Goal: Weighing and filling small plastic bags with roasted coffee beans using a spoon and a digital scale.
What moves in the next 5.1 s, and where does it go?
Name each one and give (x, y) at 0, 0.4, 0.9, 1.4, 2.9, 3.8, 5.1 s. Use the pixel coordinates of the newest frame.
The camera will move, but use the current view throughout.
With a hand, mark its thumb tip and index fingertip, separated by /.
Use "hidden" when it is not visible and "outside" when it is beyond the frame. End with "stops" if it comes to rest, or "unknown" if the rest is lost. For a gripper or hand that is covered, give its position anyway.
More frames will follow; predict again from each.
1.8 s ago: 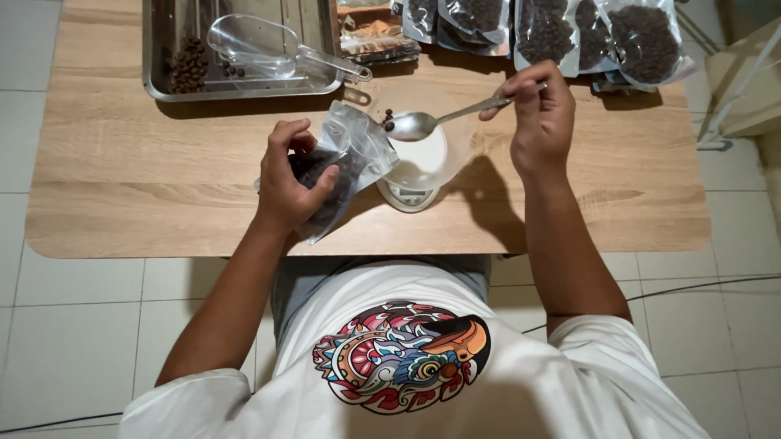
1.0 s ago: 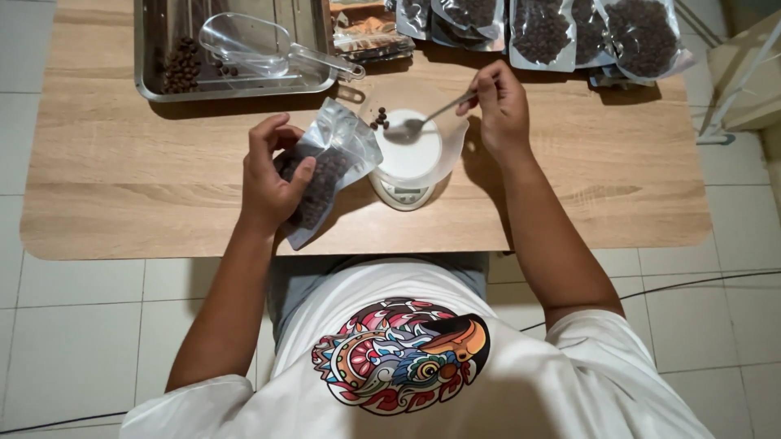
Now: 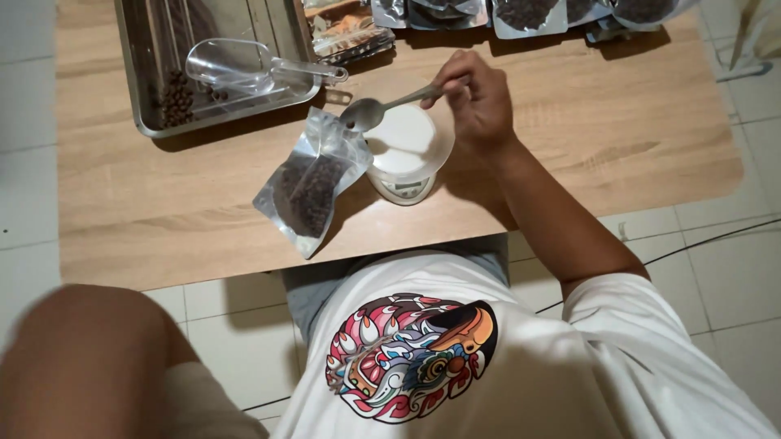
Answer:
metal spoon: (393, 104) (434, 88) (409, 89) (415, 90) (413, 86) (411, 116) (391, 111)
right hand: (451, 83)/(438, 84) (479, 51)/(468, 61) (455, 41)/(452, 56) (482, 50)/(471, 57) (474, 55)/(465, 63) (452, 62)/(447, 80) (460, 96)/(448, 97)

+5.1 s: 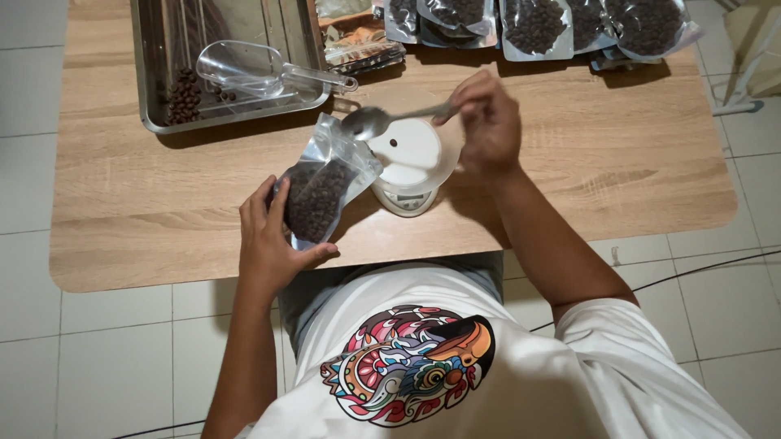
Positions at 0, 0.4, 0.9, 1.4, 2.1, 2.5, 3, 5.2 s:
clear and silver pouch of coffee beans: (325, 184) (324, 184) (324, 184) (325, 185) (324, 183) (325, 185) (327, 185) outside
metal spoon: (400, 116) (441, 117) (419, 104) (398, 119) (412, 128) (419, 100) (418, 104) (412, 134)
left hand: (336, 250)/(288, 179) (335, 250)/(287, 179) (336, 249)/(286, 178) (337, 249)/(287, 178) (337, 250)/(286, 178) (336, 251)/(287, 179) (338, 251)/(287, 179) outside
right hand: (469, 106)/(457, 106) (483, 65)/(477, 86) (459, 67)/(457, 79) (455, 108)/(448, 107) (440, 84)/(442, 93) (455, 69)/(458, 78) (473, 70)/(471, 79) outside

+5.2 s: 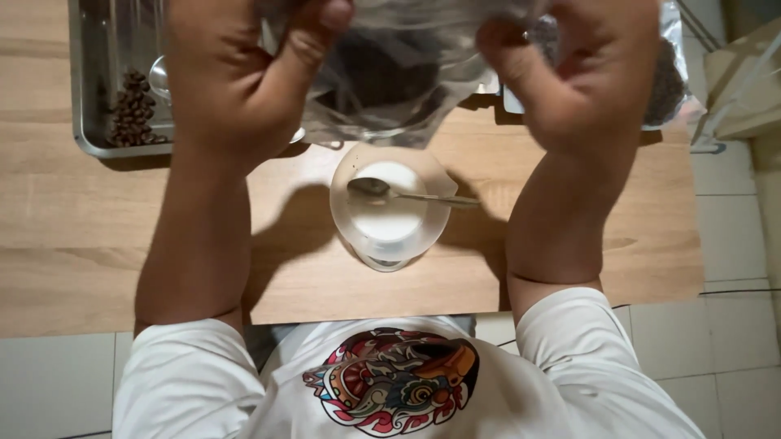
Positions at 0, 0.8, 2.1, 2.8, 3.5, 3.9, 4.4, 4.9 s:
clear and silver pouch of coffee beans: (384, 67) (247, 196) (268, 203) stops
clear plastic scoop: (161, 78) (186, 84) (194, 49) (186, 32) (192, 70) (148, 97) (159, 99) (198, 49)
stainless steel tray: (128, 76) (128, 76) (211, 68) (208, 64) stops
left hand: outside/(328, 29) (238, 146)/(237, 135) (73, 36)/(83, 71) (58, 33)/(81, 63) (58, 42)/(79, 64) (64, 46)/(90, 63) (70, 39)/(90, 77) (67, 52)/(95, 63)
right hand: (470, 22)/(486, 41) (277, 119)/(291, 92) (280, 46)/(269, 27) (239, 45)/(234, 20) (269, 56)/(258, 37) (208, 90)/(203, 60) (228, 94)/(233, 83) (304, 47)/(299, 28)

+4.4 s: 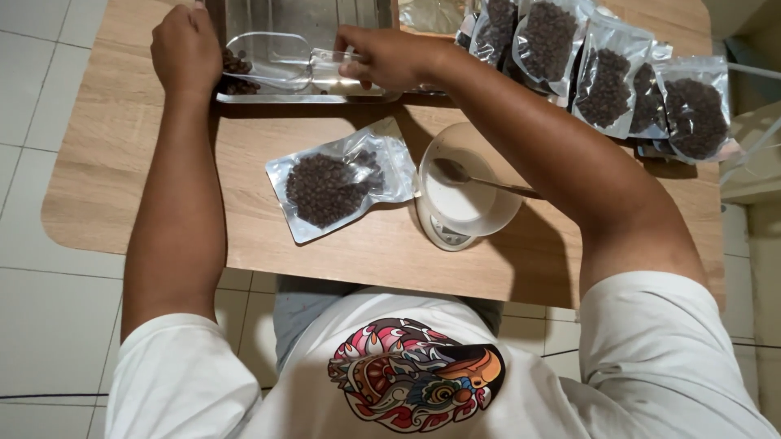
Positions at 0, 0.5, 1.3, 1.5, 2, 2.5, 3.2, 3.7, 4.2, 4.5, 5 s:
clear plastic scoop: (293, 62) (350, 22) (549, 122) (513, 41) (299, 22) (291, 68) (296, 58) (298, 28) (456, 93) (549, 131) (557, 157)
left hand: (191, 5)/(197, 41) (185, 15)/(203, 31) (194, 3)/(189, 37) (181, 11)/(193, 33) (176, 5)/(187, 26) (182, 12)/(190, 30) (187, 9)/(192, 34) outside/(194, 32) (188, 11)/(195, 36) (189, 6)/(193, 33) (194, 88)/(201, 74)
right hand: (341, 71)/(343, 64) (426, 39)/(417, 25) (641, 142)/(626, 110) (552, 65)/(555, 45) (364, 47)/(325, 6) (365, 90)/(334, 60) (351, 47)/(335, 43) (370, 34)/(356, 33) unknown

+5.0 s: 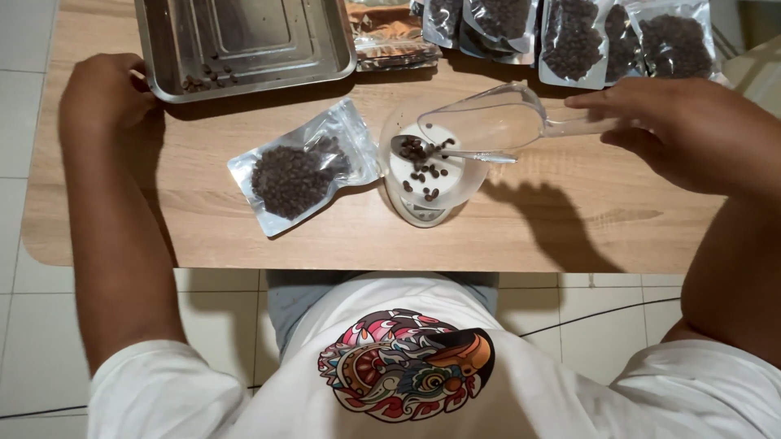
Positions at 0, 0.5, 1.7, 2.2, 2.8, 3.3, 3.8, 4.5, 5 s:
clear plastic scoop: (510, 121) (527, 118) (265, 39) (267, 47) (297, 41) (230, 52) (231, 58) (329, 11) (506, 99)
stainless steel tray: (246, 44) (246, 44) (268, 45) (272, 48) (269, 46) (270, 46) (266, 50) stops
left hand: (147, 100)/(153, 85) (120, 90)/(127, 86) (134, 11)/(149, 36) stops
right hand: (610, 136)/(571, 99) (632, 142)/(600, 102) (321, 45)/(288, 20) (340, 44)/(306, 20) (356, 17)/(334, 13) (277, 40)/(260, 21) (283, 56)/(276, 51) (438, 4)/(441, 28) (591, 102)/(570, 69)

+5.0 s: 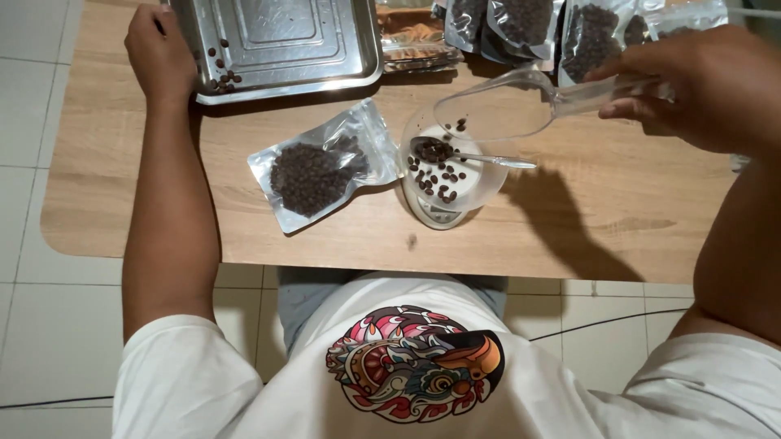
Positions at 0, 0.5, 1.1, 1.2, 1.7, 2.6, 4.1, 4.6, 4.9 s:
clear plastic scoop: (527, 104) (431, 10) (260, 38) (255, 52) (267, 39) (255, 57) (468, 33) (253, 30) (276, 47)
right hand: (613, 109)/(592, 76) (469, 12)/(480, 13) (313, 56)/(298, 27) (319, 69)/(302, 40) (315, 35)/(308, 14) (300, 39)/(298, 44) (529, 73)/(525, 20) (316, 55)/(297, 15) (330, 47)/(311, 26)

